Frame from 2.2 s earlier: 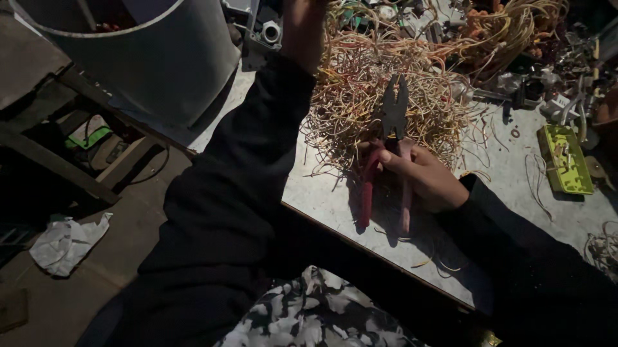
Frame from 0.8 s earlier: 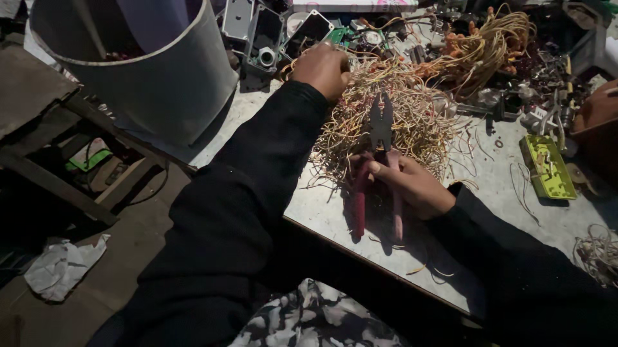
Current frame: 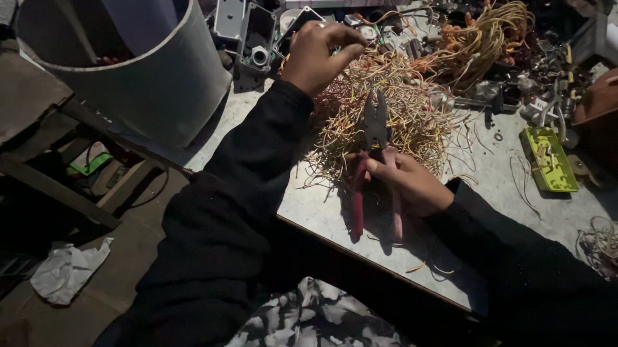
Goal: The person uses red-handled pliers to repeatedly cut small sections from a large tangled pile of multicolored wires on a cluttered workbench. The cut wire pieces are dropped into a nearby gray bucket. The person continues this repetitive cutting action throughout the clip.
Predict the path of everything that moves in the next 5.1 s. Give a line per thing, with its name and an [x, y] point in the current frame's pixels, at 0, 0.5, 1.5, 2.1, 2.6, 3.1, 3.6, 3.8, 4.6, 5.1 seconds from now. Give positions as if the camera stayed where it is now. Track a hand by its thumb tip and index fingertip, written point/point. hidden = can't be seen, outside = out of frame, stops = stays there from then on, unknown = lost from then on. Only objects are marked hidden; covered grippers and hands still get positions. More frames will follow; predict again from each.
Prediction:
red-handled pliers: [376, 152] [377, 154] [373, 161] [379, 150] [386, 146] [391, 146] [386, 148] [381, 149] [373, 160] [374, 161]
left hand: [358, 53]/[360, 45] [338, 59]/[351, 45] [371, 44]/[370, 32] [384, 94]/[392, 83] [386, 111]/[395, 101] [384, 112]/[397, 102] [384, 110]/[393, 101] [359, 71]/[367, 59] [389, 41]/[410, 37] [408, 75]/[401, 71]
right hand: [371, 162]/[353, 161] [372, 163]/[353, 159] [380, 174]/[366, 177] [385, 158]/[371, 161] [389, 154]/[378, 158] [394, 152]/[372, 159] [379, 157]/[371, 165] [375, 161]/[360, 167] [368, 169]/[346, 170] [372, 168]/[347, 167]

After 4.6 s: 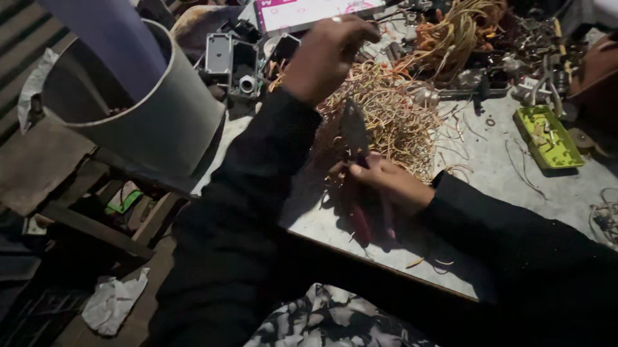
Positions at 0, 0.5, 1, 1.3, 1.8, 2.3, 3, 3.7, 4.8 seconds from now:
red-handled pliers: [359, 159] [361, 159] [361, 159] [359, 156] [358, 159] [366, 150] [365, 147] stops
left hand: [354, 45]/[372, 37] [388, 70]/[383, 68] [377, 44]/[380, 36] [354, 52]/[362, 21] [336, 82]/[345, 64] [355, 109]/[357, 93] [351, 113]/[358, 100] [354, 117]/[363, 106] [102, 86]/[93, 63]
right hand: [354, 169]/[337, 172] [358, 167]/[337, 169] [357, 166]/[333, 168] [358, 163]/[336, 159] [362, 167]/[334, 164] [363, 162]/[350, 177] [365, 158]/[354, 167] [367, 152]/[360, 161] [364, 147]/[349, 162]

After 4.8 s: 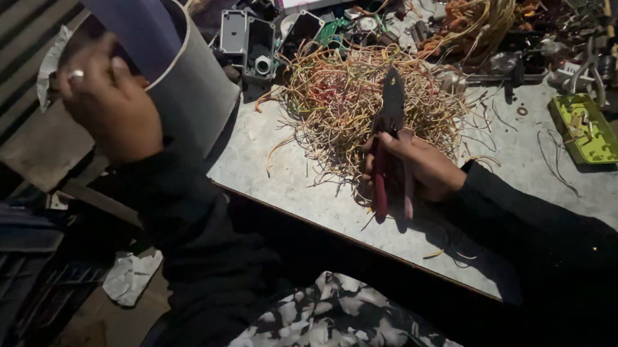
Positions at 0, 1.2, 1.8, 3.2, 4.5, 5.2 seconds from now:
left hand: [114, 57]/[104, 31] [319, 20]/[310, 8] [333, 24]/[335, 24] [347, 33]/outside [337, 73]/[343, 64] [357, 44]/[358, 26]

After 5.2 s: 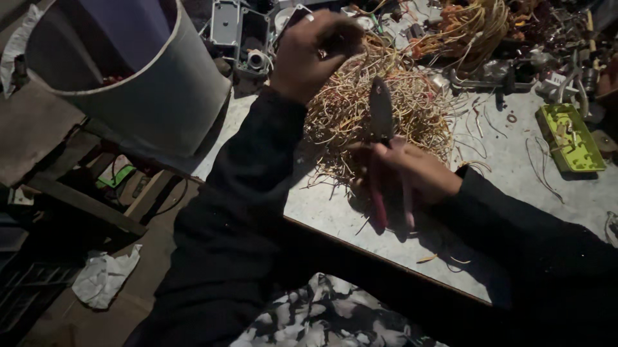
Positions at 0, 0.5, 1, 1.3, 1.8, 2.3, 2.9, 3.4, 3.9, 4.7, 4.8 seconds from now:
left hand: [356, 48]/[357, 30] [360, 73]/[369, 62] [374, 105]/[382, 93] [375, 110]/[383, 98] [374, 105]/[381, 96] [375, 106]/[379, 97] [385, 101]/[389, 89] [201, 35]/[191, 30] [320, 23]/outside [367, 44]/[359, 43] [379, 41]/[369, 42]
right hand: [380, 147]/[356, 153] [379, 154]/[361, 159] [380, 150]/[363, 153] [382, 152]/[361, 153] [383, 156]/[365, 149] [378, 160]/[359, 156] [380, 154]/[378, 158] [377, 143]/[362, 157] [376, 145]/[358, 155] [377, 149]/[365, 160] [377, 148]/[363, 160]

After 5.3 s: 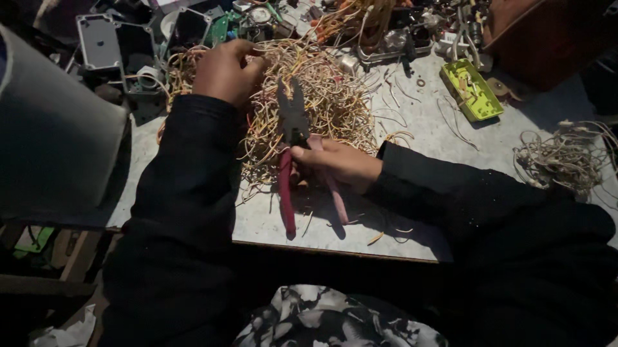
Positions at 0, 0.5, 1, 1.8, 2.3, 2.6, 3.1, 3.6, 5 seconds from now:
red-handled pliers: [298, 144] [301, 141] [302, 141] [299, 147] [298, 144] [306, 139] [311, 138] [315, 135] [301, 152]
left hand: [264, 61]/[253, 50] [209, 15]/[222, 15] [230, 44]/[231, 38] [260, 52]/[269, 30] [281, 83]/[284, 70] [287, 98]/[291, 85] [290, 97]/[295, 91] [291, 99]/[294, 90] [244, 30]/[242, 22]
right hand: [299, 147]/[289, 160] [301, 147]/[289, 160] [299, 144]/[289, 159] [301, 153]/[281, 157] [308, 154]/[285, 168] [309, 148]/[294, 149] [308, 142]/[295, 157] [309, 140]/[300, 157] [293, 156]/[281, 171]

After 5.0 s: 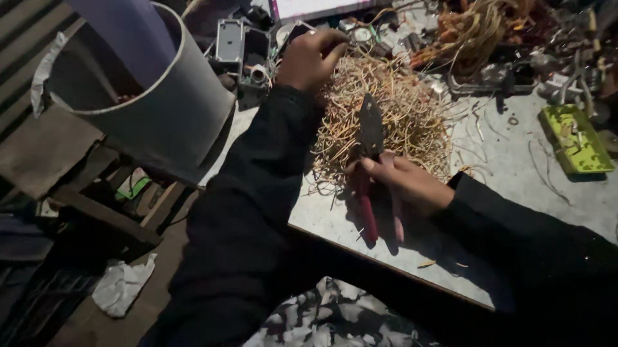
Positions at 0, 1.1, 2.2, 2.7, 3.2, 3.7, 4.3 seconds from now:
red-handled pliers: [374, 157] [375, 159] [373, 159] [374, 160] [373, 159] [372, 161] [386, 148]
left hand: [347, 41]/[346, 33] [322, 28]/[333, 11] [306, 11]/[324, 24] [351, 73]/[346, 69] [349, 50]/[357, 53] [332, 26]/[333, 13] [377, 84]/[385, 71]
right hand: [366, 159]/[350, 171] [369, 162]/[350, 171] [370, 162]/[350, 171] [369, 164]/[351, 173] [370, 161]/[350, 173] [374, 164]/[357, 175] [390, 150]/[371, 160]

